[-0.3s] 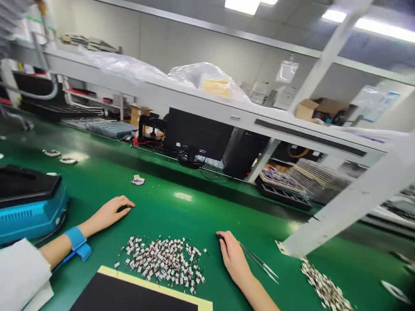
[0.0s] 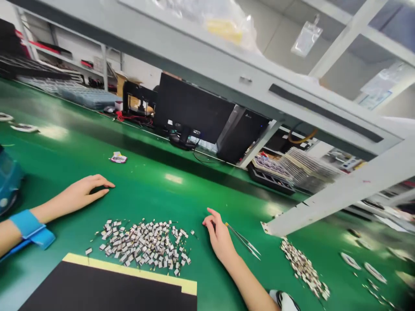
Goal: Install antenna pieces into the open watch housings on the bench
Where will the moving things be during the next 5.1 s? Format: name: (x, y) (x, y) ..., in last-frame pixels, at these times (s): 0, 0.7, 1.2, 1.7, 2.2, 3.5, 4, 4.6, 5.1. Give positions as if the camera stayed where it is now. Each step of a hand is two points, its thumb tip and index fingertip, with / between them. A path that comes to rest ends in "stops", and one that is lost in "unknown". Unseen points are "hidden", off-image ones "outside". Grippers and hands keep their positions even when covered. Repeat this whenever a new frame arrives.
small square antenna piece: hidden (213, 216) (208, 221) (219, 221) (285, 244) (279, 242) (276, 244) (272, 248) (272, 248)
left hand: (110, 191)/(114, 187) (112, 194)/(114, 188) (113, 195)/(114, 188) (119, 207)/(123, 196) outside outside outside (194, 274)/(201, 259) (194, 266)/(197, 259)
right hand: (210, 220)/(208, 211) (210, 221)/(212, 211) (212, 220)/(209, 217) (220, 226)/(216, 226) (283, 244)/(287, 247) (278, 242)/(280, 242) unknown

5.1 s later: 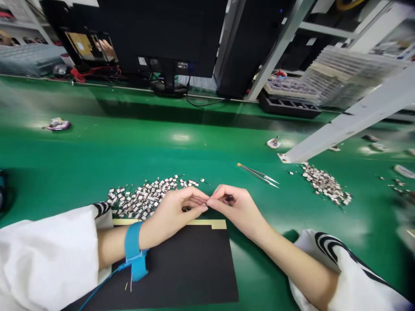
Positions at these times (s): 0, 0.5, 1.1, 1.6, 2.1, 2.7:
small square antenna piece: (206, 204) (208, 207) (204, 204) (208, 209) (206, 213) (206, 214)
left hand: (207, 209)/(209, 203) (200, 203)/(212, 209) (203, 204)/(212, 202) (205, 210)/(214, 208) (205, 211)/(212, 209) (204, 214)/(211, 204)
right hand: (206, 200)/(212, 205) (216, 230)/(213, 229) (216, 230)/(215, 234) (216, 227)/(215, 232) (221, 228)/(219, 232) (209, 217)/(211, 222)

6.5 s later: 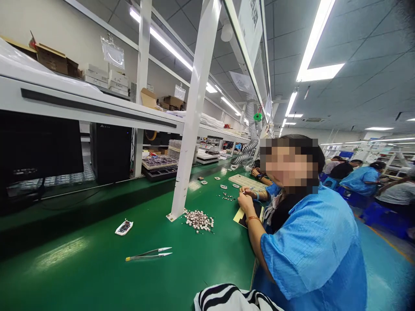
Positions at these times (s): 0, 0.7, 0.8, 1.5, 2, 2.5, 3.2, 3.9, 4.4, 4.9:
small square antenna piece: hidden hidden hidden outside outside outside outside (185, 225) hidden hidden
right hand: (225, 182)/(218, 180) outside outside outside outside outside outside (182, 223)/(184, 223) outside outside

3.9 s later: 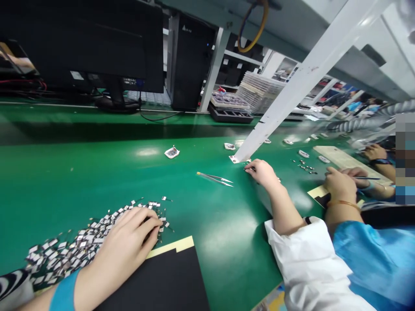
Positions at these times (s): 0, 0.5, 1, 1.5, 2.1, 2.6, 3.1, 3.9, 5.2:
small square antenna piece: hidden hidden hidden hidden hidden (171, 239) (160, 229) (160, 235) (150, 225)
left hand: (158, 228)/(161, 227) (163, 230)/(164, 229) (146, 220)/(155, 219) (106, 264)/(116, 262) (113, 268)/(109, 282) (167, 237)/(178, 237) (157, 231)/(170, 222) (158, 236)/(168, 225) (149, 229)/(152, 227)
right hand: (244, 166)/(245, 166) (176, 207)/(183, 211) (178, 246)/(179, 246) (184, 257)/(184, 252) (185, 256)/(182, 253) (187, 257)/(179, 252) (187, 260)/(182, 258) (162, 239)/(167, 241) (211, 173)/(210, 171)

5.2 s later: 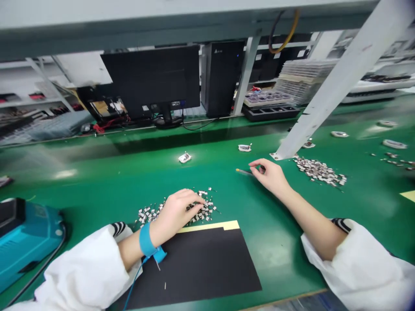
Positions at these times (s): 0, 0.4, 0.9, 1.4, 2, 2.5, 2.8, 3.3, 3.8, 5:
open white watch housing: (185, 158) (185, 158) (180, 159) (200, 171) (201, 172) (194, 173) (192, 170) (194, 167) stops
left hand: (203, 206)/(204, 206) (179, 198)/(182, 190) (183, 162)/(181, 153) (197, 182)/(210, 178) (199, 181)/(203, 179) (191, 174)/(194, 174) (192, 177)/(195, 178) stops
right hand: (250, 169)/(248, 167) (250, 175)/(248, 175) (241, 177)/(238, 177) (216, 173)/(207, 168) (209, 176)/(201, 169) (196, 186)/(193, 170) (194, 183)/(190, 169) (195, 180)/(193, 168) (195, 180)/(193, 169) (194, 177)/(190, 172)

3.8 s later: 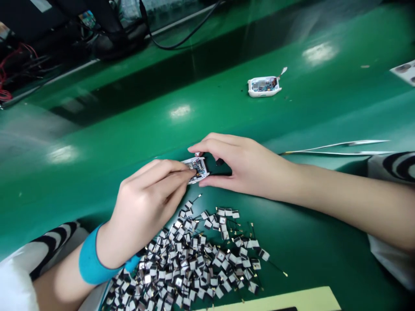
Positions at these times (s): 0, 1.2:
right hand: (200, 184)/(191, 156) (198, 183)/(185, 167)

